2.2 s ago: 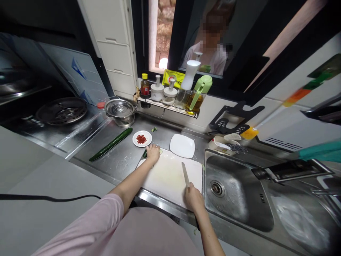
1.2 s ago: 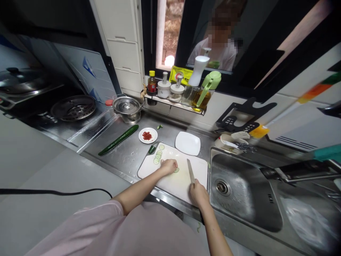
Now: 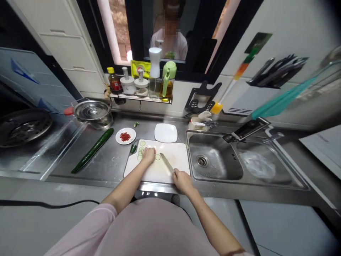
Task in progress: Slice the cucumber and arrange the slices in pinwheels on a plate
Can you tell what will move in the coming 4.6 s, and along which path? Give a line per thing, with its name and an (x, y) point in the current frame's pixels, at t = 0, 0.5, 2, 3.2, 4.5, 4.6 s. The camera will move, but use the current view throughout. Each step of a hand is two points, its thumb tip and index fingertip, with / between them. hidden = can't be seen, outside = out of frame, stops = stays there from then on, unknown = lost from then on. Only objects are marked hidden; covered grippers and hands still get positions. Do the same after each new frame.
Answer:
kitchen knife with black handle: (169, 166) (169, 170) (166, 168) (166, 168) (179, 164) (179, 164)
thin cucumber slice: (158, 156) (158, 156) (158, 156) (158, 156) (150, 161) (148, 161)
left hand: (154, 154)/(156, 154) (154, 154)/(156, 154) (154, 154)/(155, 154) (154, 154)/(155, 154) (150, 161)/(151, 161) (146, 161)/(148, 160)
right hand: (175, 173)/(175, 173) (175, 176)/(173, 177) (171, 173)/(169, 173) (172, 175)/(170, 174) (181, 169)/(180, 170) (181, 169)/(180, 170)

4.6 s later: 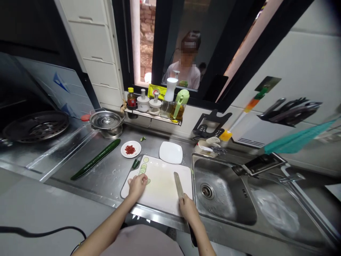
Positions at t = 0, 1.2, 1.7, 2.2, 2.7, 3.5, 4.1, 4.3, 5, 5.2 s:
kitchen knife with black handle: (180, 191) (180, 191) (179, 191) (178, 191) (178, 190) (170, 195) (169, 197) (169, 196) (166, 192) (166, 192)
thin cucumber slice: (148, 181) hidden (141, 180) stops
thin cucumber slice: (146, 159) (146, 159) (151, 165) (156, 171) (161, 177) stops
left hand: (145, 180)/(147, 180) (145, 168)/(145, 167) (145, 157)/(147, 155) (147, 157)/(148, 156) (159, 173)/(160, 174) (157, 173)/(157, 174) stops
right hand: (182, 198)/(181, 199) (181, 198)/(180, 199) (181, 199)/(180, 198) (181, 199)/(180, 199) (181, 199)/(180, 198) (174, 202)/(173, 204) (174, 205)/(172, 205) (174, 205)/(172, 204) (171, 201)/(169, 199) (172, 202)/(170, 200)

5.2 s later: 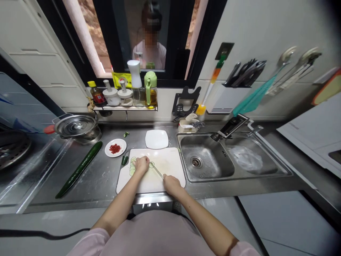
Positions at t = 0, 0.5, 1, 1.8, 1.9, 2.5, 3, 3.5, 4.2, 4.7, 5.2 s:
kitchen knife with black handle: (160, 174) (164, 177) (162, 174) (180, 169) (181, 167) (180, 164) stops
thin cucumber slice: (151, 165) (151, 165) (151, 165) (153, 164) (153, 164) (142, 168) (130, 172) (133, 172) hidden hidden hidden
left hand: (148, 161)/(149, 162) (148, 160)/(150, 161) (148, 160)/(150, 161) (150, 163)/(151, 163) (150, 163)/(151, 163) (139, 167)/(139, 167) (128, 170)/(129, 171) (130, 171)/(131, 171) (148, 145)/(145, 142) (146, 144)/(147, 142) (145, 145)/(145, 143)
right hand: (167, 180)/(164, 179) (172, 185)/(169, 184) (169, 179)/(166, 179) (182, 166)/(183, 166) (182, 166)/(183, 165) (181, 164)/(184, 163) (180, 163)/(183, 164) (179, 162)/(182, 163) (169, 142)/(171, 139) (169, 140)/(170, 138) (170, 143)/(169, 142)

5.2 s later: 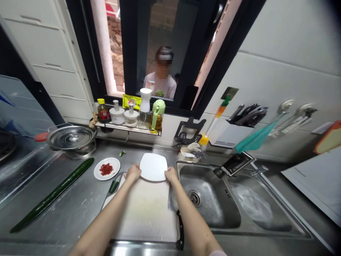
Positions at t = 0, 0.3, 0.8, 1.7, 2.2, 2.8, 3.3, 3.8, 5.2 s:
white square plate: (153, 167) (150, 182) (145, 197) stops
thin cucumber slice: hidden hidden hidden (118, 209) (118, 209) (119, 207) (118, 208) (125, 206) (136, 195)
left hand: (139, 171)/(140, 168) (131, 190)/(133, 185) (124, 203)/(129, 197) (119, 207)/(117, 202) (117, 209)/(115, 206) (116, 207)/(117, 203) (116, 208)/(117, 206) (122, 204)/(121, 203) (136, 197)/(135, 190)
right hand: (167, 172)/(166, 171) (165, 186)/(166, 182) (163, 200)/(162, 195) (163, 199)/(163, 195) (163, 199)/(163, 194) (163, 199)/(163, 194) (162, 198)/(164, 192) (132, 209)/(131, 202) (138, 192)/(140, 196)

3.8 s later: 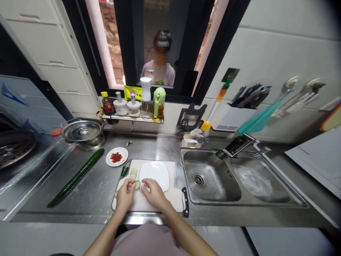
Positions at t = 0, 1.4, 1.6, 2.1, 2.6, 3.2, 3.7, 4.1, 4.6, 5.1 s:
thin cucumber slice: (137, 185) (145, 173) (146, 173) (147, 172) (145, 169) (146, 172) (147, 176) (147, 173) (146, 171) (149, 172)
left hand: (134, 184)/(133, 183) (145, 175)/(145, 170) (146, 174)/(145, 169) (145, 173)/(146, 167) (142, 171)/(142, 166) (143, 173)/(142, 170) (146, 173)/(145, 182) (148, 174)/(145, 180) (147, 171)/(147, 174) (150, 170)/(149, 172)
right hand: (143, 186)/(142, 182) (147, 171)/(149, 174) (147, 170)/(149, 174) (149, 167)/(148, 172) (145, 169)/(147, 174) (147, 171)/(150, 176) (149, 179)/(150, 182) (149, 180)/(150, 182) (149, 175)/(149, 181) (151, 173)/(151, 178)

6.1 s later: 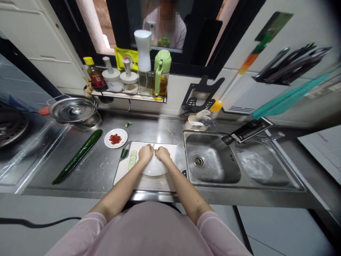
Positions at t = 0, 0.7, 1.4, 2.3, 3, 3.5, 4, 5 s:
thin cucumber slice: (131, 167) (131, 167) (131, 167) (131, 167) (131, 167) (131, 167) (132, 168) (148, 160)
left hand: (152, 148)/(152, 149) (152, 149)/(152, 146) (150, 149)/(149, 145) (141, 162)/(140, 156) (128, 170)/(125, 167) (128, 169)/(127, 166) (129, 169)/(130, 166) (149, 163)/(147, 154)
right hand: (156, 150)/(157, 153) (156, 151)/(158, 152) (164, 152)/(165, 151) (169, 163)/(170, 159) (170, 162)/(170, 159) (170, 164)/(169, 162) (170, 165)/(169, 163) (150, 158)/(151, 160)

